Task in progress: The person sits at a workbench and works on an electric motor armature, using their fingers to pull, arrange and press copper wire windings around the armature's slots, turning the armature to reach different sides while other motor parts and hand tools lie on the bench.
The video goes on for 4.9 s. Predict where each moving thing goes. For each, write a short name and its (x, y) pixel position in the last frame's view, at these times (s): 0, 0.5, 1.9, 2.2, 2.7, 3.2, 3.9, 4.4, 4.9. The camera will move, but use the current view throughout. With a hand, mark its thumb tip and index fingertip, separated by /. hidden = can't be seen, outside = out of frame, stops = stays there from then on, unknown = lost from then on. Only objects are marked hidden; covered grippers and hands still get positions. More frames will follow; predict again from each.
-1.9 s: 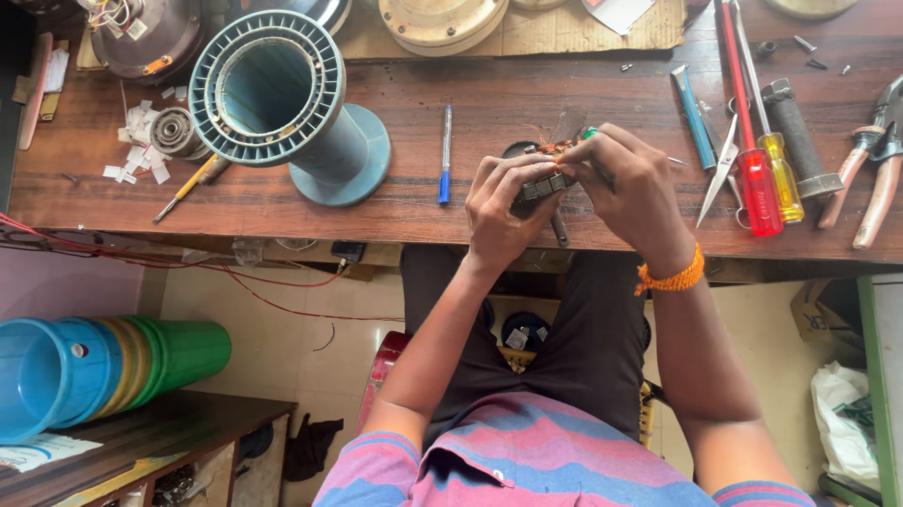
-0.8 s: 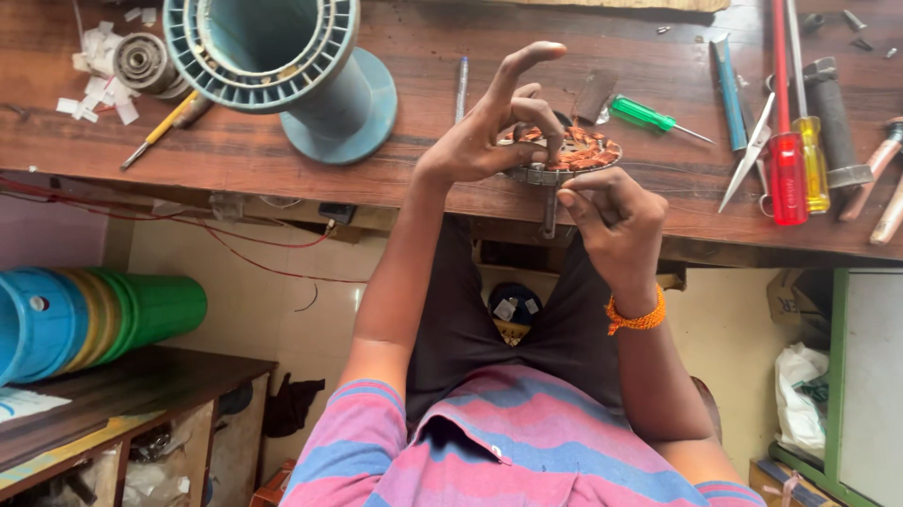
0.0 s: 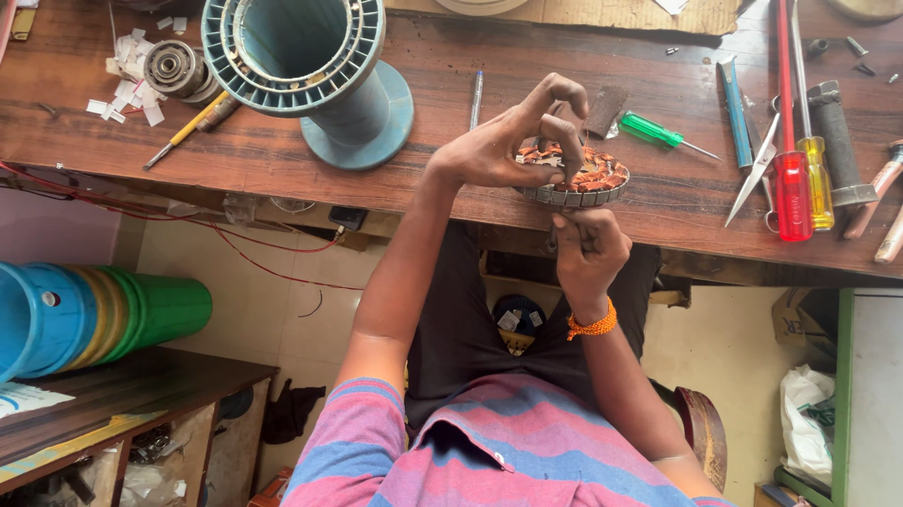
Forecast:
motor armature with copper windings: (571, 175) (573, 176) (573, 127) (578, 127) (578, 125) (574, 128) (593, 121) stops
left hand: (557, 182)/(581, 108) (548, 179)/(574, 107) (572, 150)/(583, 108) (562, 149)/(570, 116) (568, 156)/(575, 111) (562, 162)/(571, 121) (587, 145)/(591, 109) stops
right hand: (560, 214)/(571, 220) (544, 213)/(557, 221) (574, 156)/(579, 155) (574, 161)/(576, 160) (578, 162)/(577, 160) (574, 166)/(575, 166) (610, 156)/(608, 154) (611, 153)/(611, 151) (601, 156)/(599, 155)

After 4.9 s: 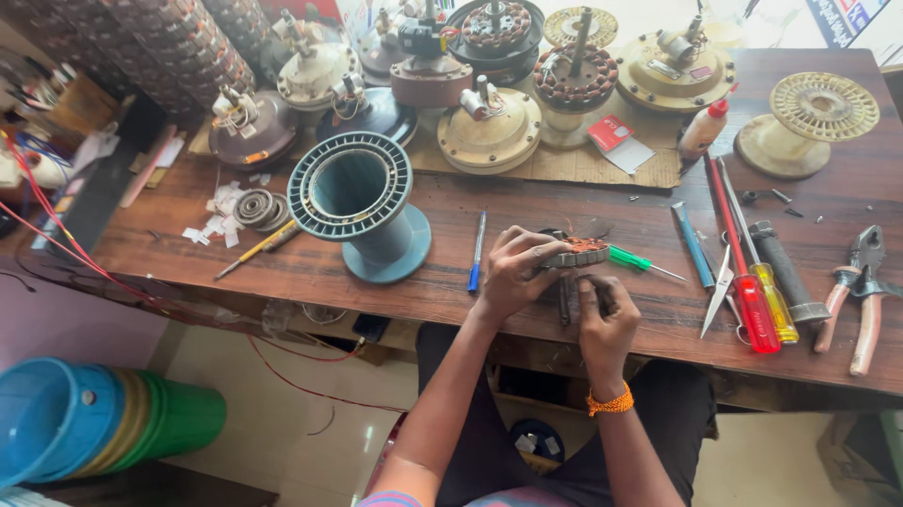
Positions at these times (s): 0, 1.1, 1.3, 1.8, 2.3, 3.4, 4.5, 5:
left hand: (568, 270)/(567, 243) (559, 284)/(560, 255) (566, 282)/(566, 254) (569, 279)/(566, 251) (575, 279)/(569, 248) (549, 258)/(560, 251) (582, 269)/(567, 236) (566, 250)/(561, 198)
right hand: (584, 282)/(584, 281) (573, 304)/(572, 301) (590, 304)/(588, 298) (579, 254)/(582, 248) (589, 252)/(589, 248) (560, 278)/(570, 282) (579, 240)/(586, 236) (565, 243)/(583, 248)

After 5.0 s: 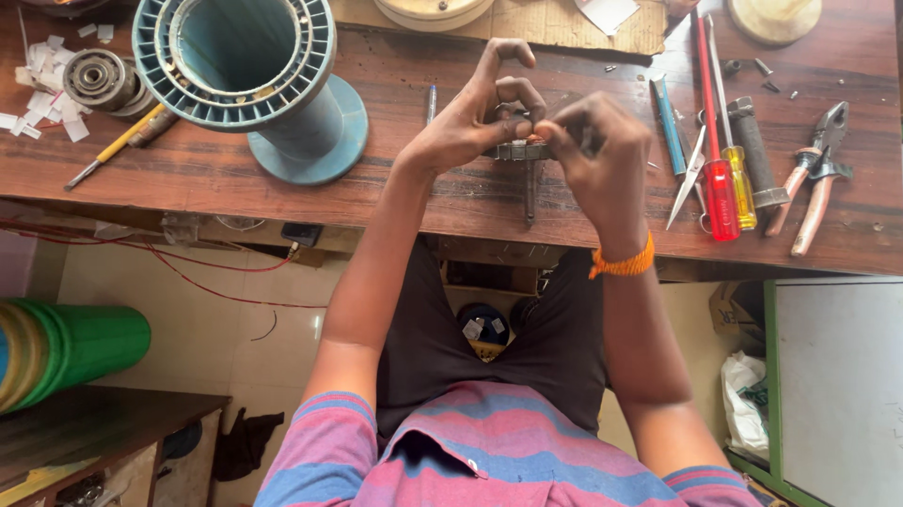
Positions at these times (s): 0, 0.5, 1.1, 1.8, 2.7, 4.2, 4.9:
left hand: (536, 131)/(531, 63) (531, 141)/(527, 67) (540, 167)/(532, 90) (545, 163)/(536, 133) (525, 147)/(520, 25) (544, 167)/(538, 137) (551, 147)/(518, 75)
right hand: (534, 122)/(555, 128) (519, 168)/(531, 174) (533, 179)/(544, 187) (569, 128)/(575, 126) (535, 151)/(549, 149) (559, 138)/(567, 134) (546, 117)/(557, 112)

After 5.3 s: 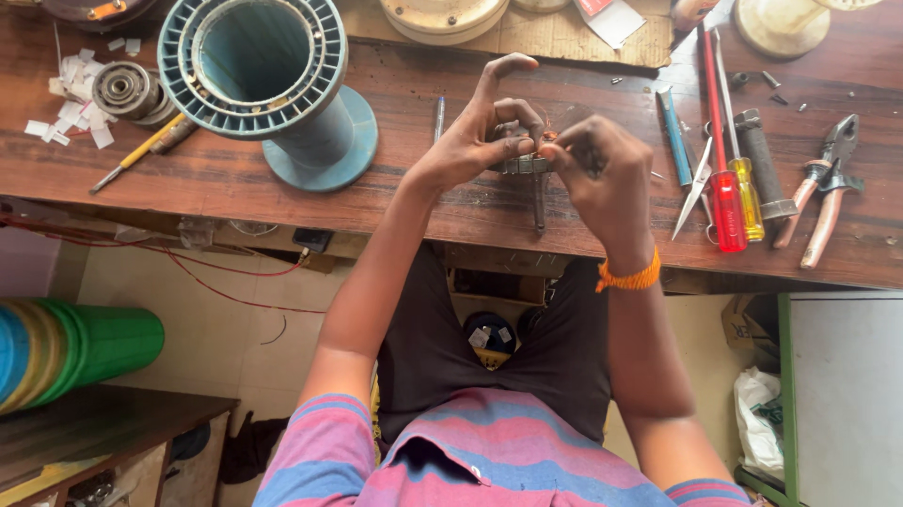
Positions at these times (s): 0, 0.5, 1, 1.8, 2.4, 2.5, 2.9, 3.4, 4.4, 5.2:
left hand: (538, 149)/(529, 57) (530, 160)/(536, 89) (557, 182)/(556, 145) (549, 153)/(521, 81) (538, 153)/(540, 72) (541, 155)/(539, 72) (545, 158)/(548, 107) (563, 177)/(555, 147) (560, 147)/(542, 44) (544, 161)/(537, 57)
right hand: (542, 144)/(556, 146) (531, 196)/(536, 202) (575, 189)/(573, 183) (553, 127)/(575, 123) (542, 149)/(562, 149) (544, 163)/(558, 164) (539, 195)/(546, 202) (591, 184)/(595, 181) (555, 118)/(578, 117) (540, 187)/(551, 190)

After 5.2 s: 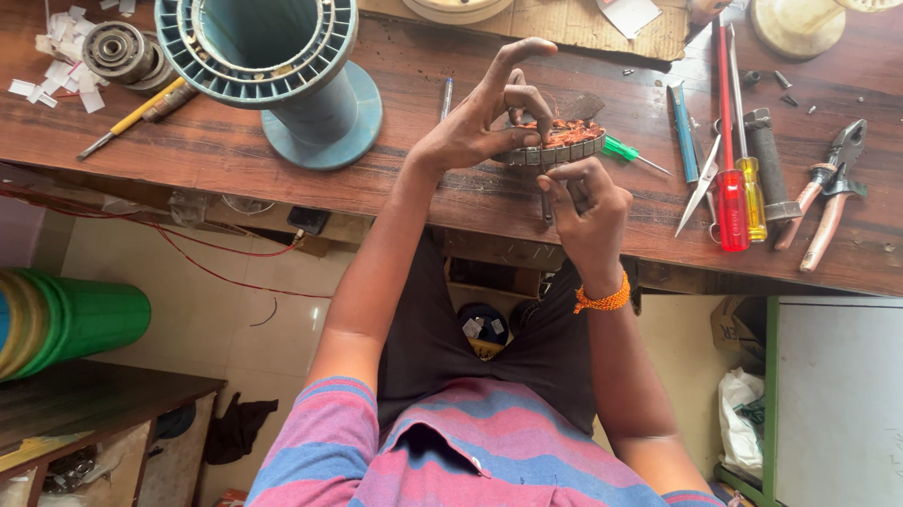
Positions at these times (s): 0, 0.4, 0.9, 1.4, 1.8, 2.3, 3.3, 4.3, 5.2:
motor armature with copper windings: (552, 145) (553, 144) (565, 143) (555, 138) (570, 129) (567, 129) (560, 127) (561, 127) (570, 129)
left hand: (551, 149)/(551, 41) (545, 142)/(560, 74) (588, 160)/(579, 115) (582, 150)/(591, 105) (574, 153)/(581, 109) (569, 153)/(572, 116) (572, 120)/(537, 40) (556, 126)/(566, 48) (570, 158)/(580, 109)
right hand: (545, 176)/(556, 180) (548, 182)/(557, 187) (586, 169)/(589, 172) (593, 164)/(592, 166) (605, 168)/(605, 163) (599, 109)/(606, 110) (570, 89)/(591, 89) (546, 158)/(555, 165) (566, 173)/(569, 173)

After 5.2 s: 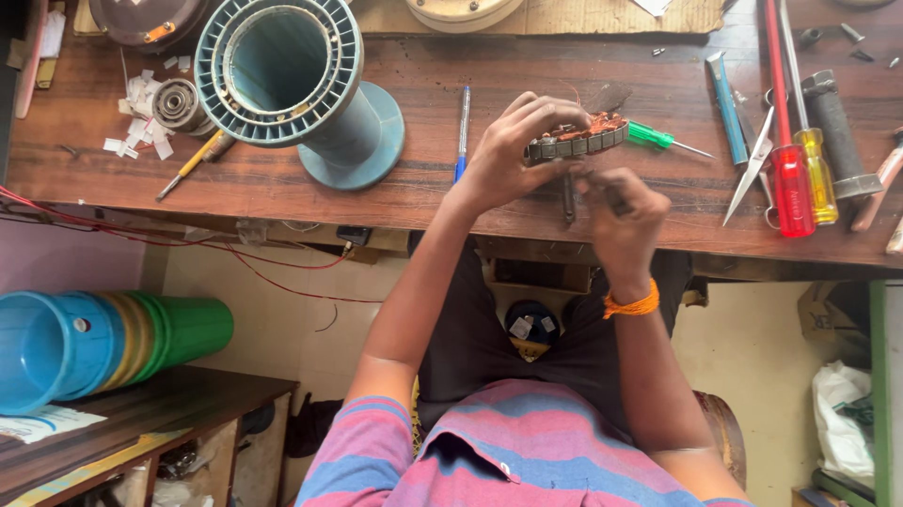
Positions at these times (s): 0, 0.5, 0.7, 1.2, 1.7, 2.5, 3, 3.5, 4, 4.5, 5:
motor armature with copper windings: (577, 139) (576, 138) (568, 142) (566, 138) (567, 135) (578, 138) (578, 138) (562, 138) (554, 138) (564, 140) (570, 143)
left hand: (581, 168)/(584, 119) (578, 164)/(574, 130) (581, 164)/(576, 128) (580, 127)/(548, 3) (554, 140)/(553, 31) (581, 161)/(582, 124) (584, 157)/(578, 126) (574, 148)/(544, 95) (552, 138)/(554, 49) (563, 160)/(571, 95) (576, 164)/(573, 132)
right hand: (582, 181)/(586, 181) (608, 143)/(614, 140) (597, 120)/(598, 120) (573, 99)/(597, 100) (560, 166)/(566, 164) (609, 147)/(620, 143) (605, 149)/(615, 146) (576, 105)/(583, 99) (557, 144)/(574, 139) (563, 184)/(569, 189) (600, 146)/(606, 142)

